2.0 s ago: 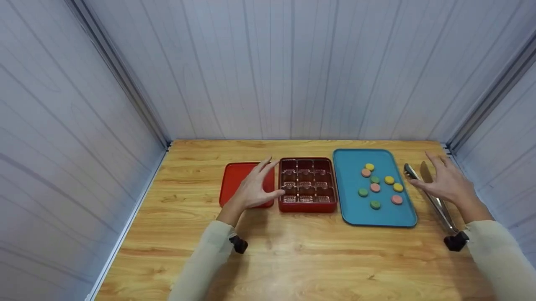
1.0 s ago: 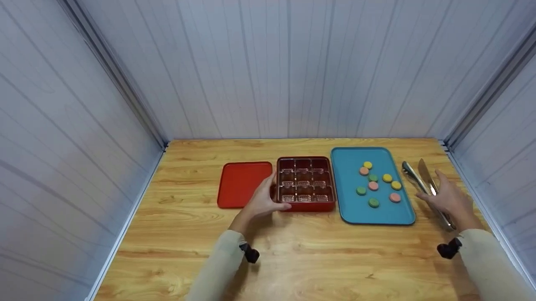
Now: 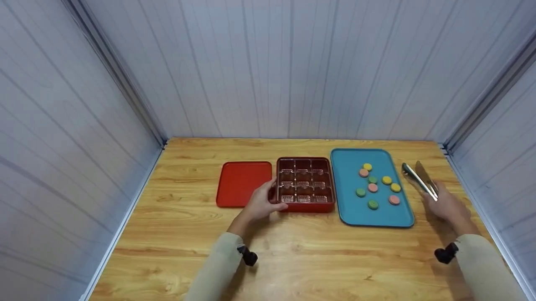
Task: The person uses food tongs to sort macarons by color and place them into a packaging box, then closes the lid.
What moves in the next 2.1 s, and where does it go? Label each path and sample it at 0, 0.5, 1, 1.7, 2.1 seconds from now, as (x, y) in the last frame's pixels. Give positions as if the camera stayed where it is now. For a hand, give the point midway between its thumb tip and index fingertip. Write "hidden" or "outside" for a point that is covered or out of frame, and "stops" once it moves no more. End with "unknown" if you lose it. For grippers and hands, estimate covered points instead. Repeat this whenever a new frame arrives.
metal food tongs: (425, 184) (424, 182) (423, 172) (396, 167) (390, 165)
right hand: (427, 185) (427, 182) (427, 175) (400, 169) (394, 168)

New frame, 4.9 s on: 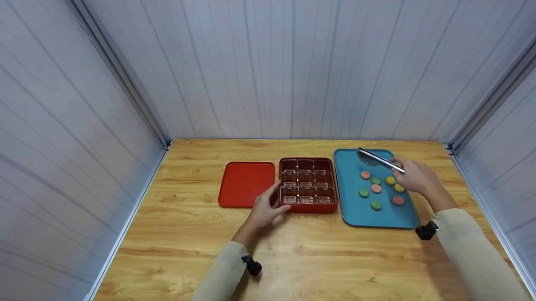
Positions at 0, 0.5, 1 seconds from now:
metal food tongs: (383, 161) (367, 160) (347, 161)
right hand: (388, 165) (372, 163) (352, 163)

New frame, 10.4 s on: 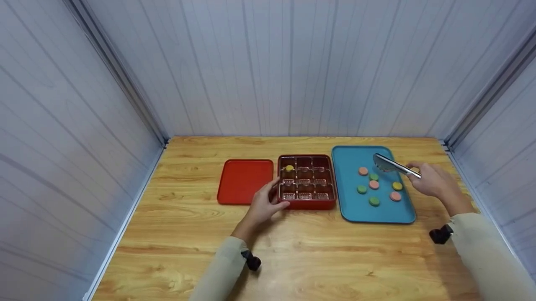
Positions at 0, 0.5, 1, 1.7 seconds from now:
metal food tongs: (399, 166) (385, 162) (368, 157) (343, 156)
right hand: (404, 171) (388, 165) (371, 160) (347, 158)

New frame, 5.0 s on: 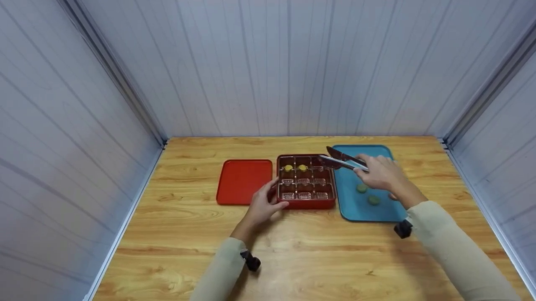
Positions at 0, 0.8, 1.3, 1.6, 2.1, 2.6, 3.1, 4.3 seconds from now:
metal food tongs: (348, 161) (387, 165) (405, 168) (413, 174) (416, 183) (413, 183) (413, 185) (406, 169)
right hand: (351, 162) (390, 168) (409, 171) (419, 178) (421, 186) (418, 188) (418, 190) (411, 173)

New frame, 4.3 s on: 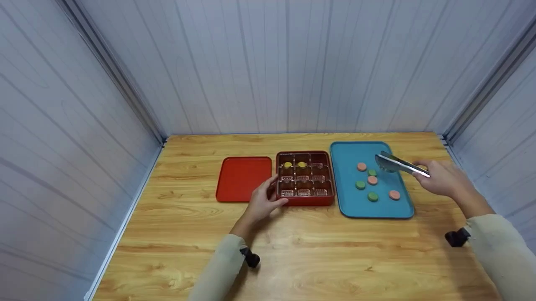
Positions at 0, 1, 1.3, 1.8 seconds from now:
metal food tongs: (405, 166) (368, 155) (358, 155) (344, 153)
yellow macaron: hidden (349, 156) (340, 154) (328, 153)
right hand: (410, 169) (371, 158) (361, 157) (347, 155)

